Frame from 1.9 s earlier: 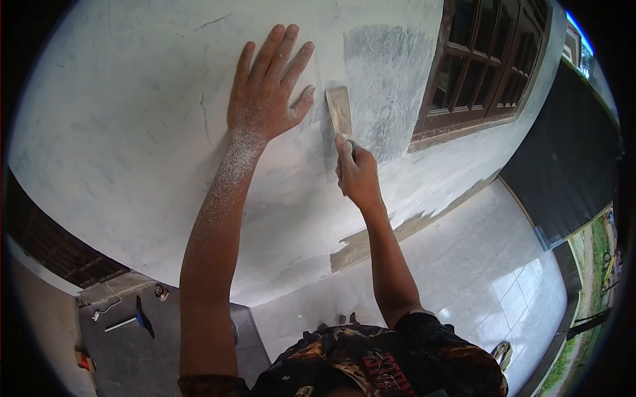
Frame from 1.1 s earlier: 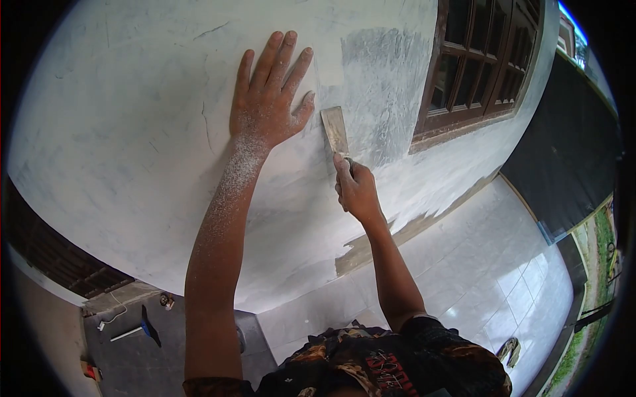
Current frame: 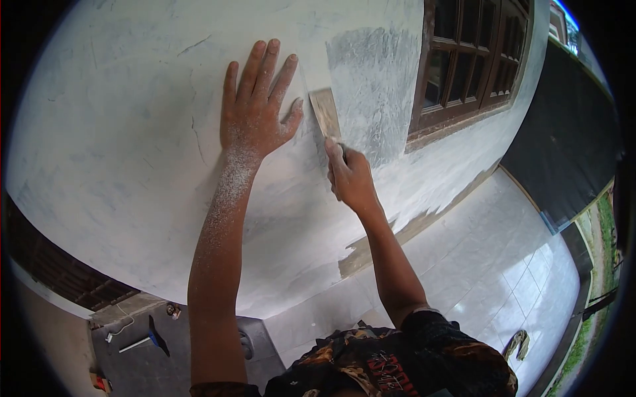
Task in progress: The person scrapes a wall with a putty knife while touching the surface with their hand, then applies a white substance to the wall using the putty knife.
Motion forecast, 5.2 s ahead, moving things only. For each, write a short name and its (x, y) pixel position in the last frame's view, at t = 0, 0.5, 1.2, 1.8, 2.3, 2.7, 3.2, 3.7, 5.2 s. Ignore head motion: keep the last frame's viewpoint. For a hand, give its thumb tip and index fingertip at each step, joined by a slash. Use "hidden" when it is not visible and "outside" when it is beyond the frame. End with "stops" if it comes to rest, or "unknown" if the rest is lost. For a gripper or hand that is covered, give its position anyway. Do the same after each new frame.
metal putty knife with dark handle: (330, 129) (336, 137) (332, 139) (330, 134) (335, 124) (337, 120) (341, 142) (338, 125) (346, 125)
right hand: (329, 143)/(332, 172) (334, 150)/(338, 178) (332, 152)/(335, 177) (329, 149)/(333, 174) (334, 140)/(336, 164) (337, 136)/(340, 162) (341, 153)/(346, 179) (338, 134)/(344, 165) (343, 130)/(349, 155)

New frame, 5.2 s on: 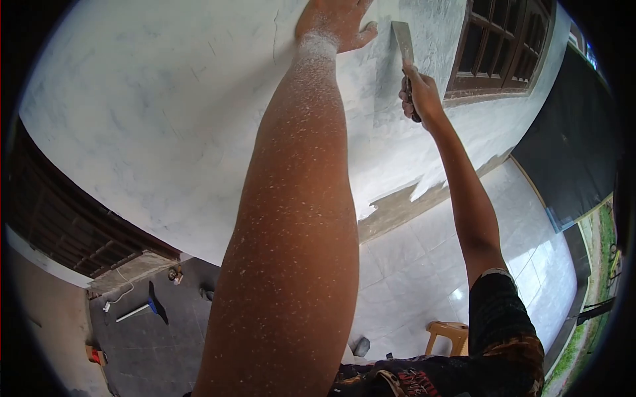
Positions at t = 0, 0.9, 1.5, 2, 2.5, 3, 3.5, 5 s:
metal putty knife with dark handle: (407, 58) (407, 63) (407, 70) (410, 52) (412, 71) (414, 48) (412, 63) (407, 69)
right hand: (406, 60)/(407, 86) (404, 66)/(407, 93) (404, 74)/(406, 102) (408, 58)/(411, 86) (411, 73)/(415, 102) (413, 53)/(415, 83) (411, 69)/(415, 98) (405, 72)/(409, 101)

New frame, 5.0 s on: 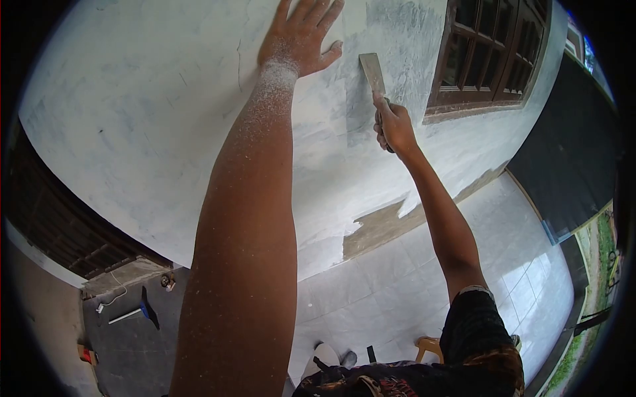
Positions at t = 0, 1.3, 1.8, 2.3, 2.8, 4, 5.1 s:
metal putty knife with dark handle: (378, 87) (372, 65) (365, 85) (362, 69) (363, 85) (363, 63) (360, 64)
right hand: (374, 91)/(379, 120) (370, 72)/(376, 104) (363, 89)/(368, 121) (359, 77)/(363, 109) (361, 91)/(364, 121) (360, 70)/(364, 104) (359, 70)/(363, 104)

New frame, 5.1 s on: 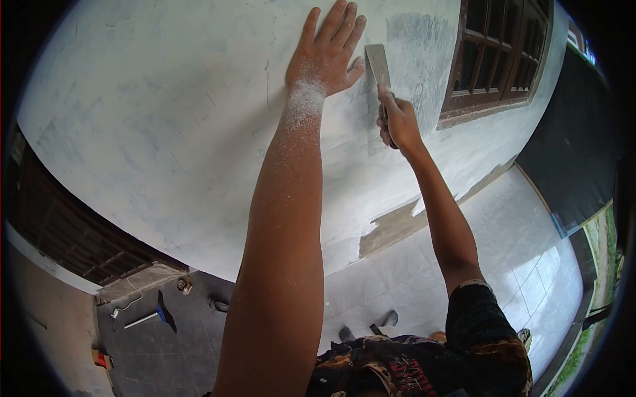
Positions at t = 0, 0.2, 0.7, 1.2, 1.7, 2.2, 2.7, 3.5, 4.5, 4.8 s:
metal putty knife with dark handle: (383, 79) (385, 102) (388, 85) (389, 96) (390, 74) (389, 103) (389, 106) (391, 98) (395, 89) (396, 81)
right hand: (381, 85)/(385, 118) (383, 104)/(386, 133) (387, 92)/(389, 119) (389, 98)/(392, 127) (389, 85)/(391, 114) (389, 106)/(389, 136) (387, 113)/(390, 140) (390, 103)/(392, 133) (392, 95)/(396, 124) (396, 90)/(397, 119)

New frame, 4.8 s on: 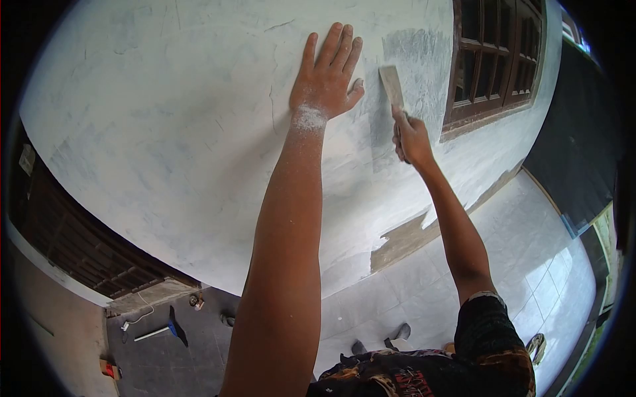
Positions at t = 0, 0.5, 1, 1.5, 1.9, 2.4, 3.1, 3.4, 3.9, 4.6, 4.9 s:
metal putty knife with dark handle: (396, 99) (399, 100) (398, 94) (402, 114) (398, 103) (391, 92) (388, 100) (401, 104) (396, 96) (391, 88) (388, 86)
right hand: (396, 108)/(399, 136) (398, 105)/(403, 134) (396, 101)/(402, 130) (402, 121)/(407, 149) (398, 112)/(403, 137) (392, 101)/(393, 126) (411, 83)/(405, 83) (403, 61)/(394, 39) stops

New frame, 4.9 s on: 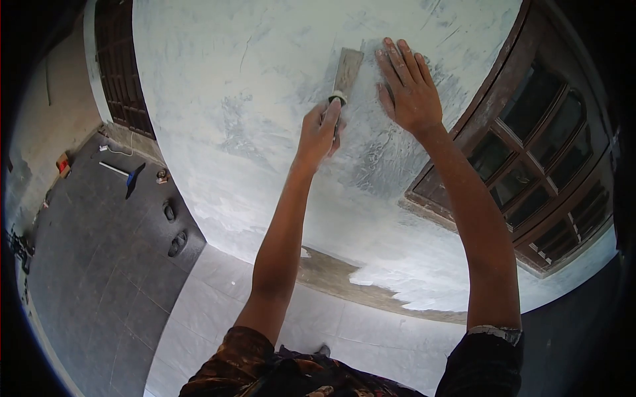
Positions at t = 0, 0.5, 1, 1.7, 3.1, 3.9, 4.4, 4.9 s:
metal putty knife with dark handle: (342, 86) (339, 104) (343, 88) (349, 89) (358, 73) (353, 90) stops
left hand: (337, 102)/(340, 119) (334, 120)/(339, 135) (338, 103)/(343, 117) (343, 104)/(345, 119) (352, 85)/(355, 105) (349, 103)/(354, 119) (347, 102)/(352, 118) (344, 105)/(348, 122)

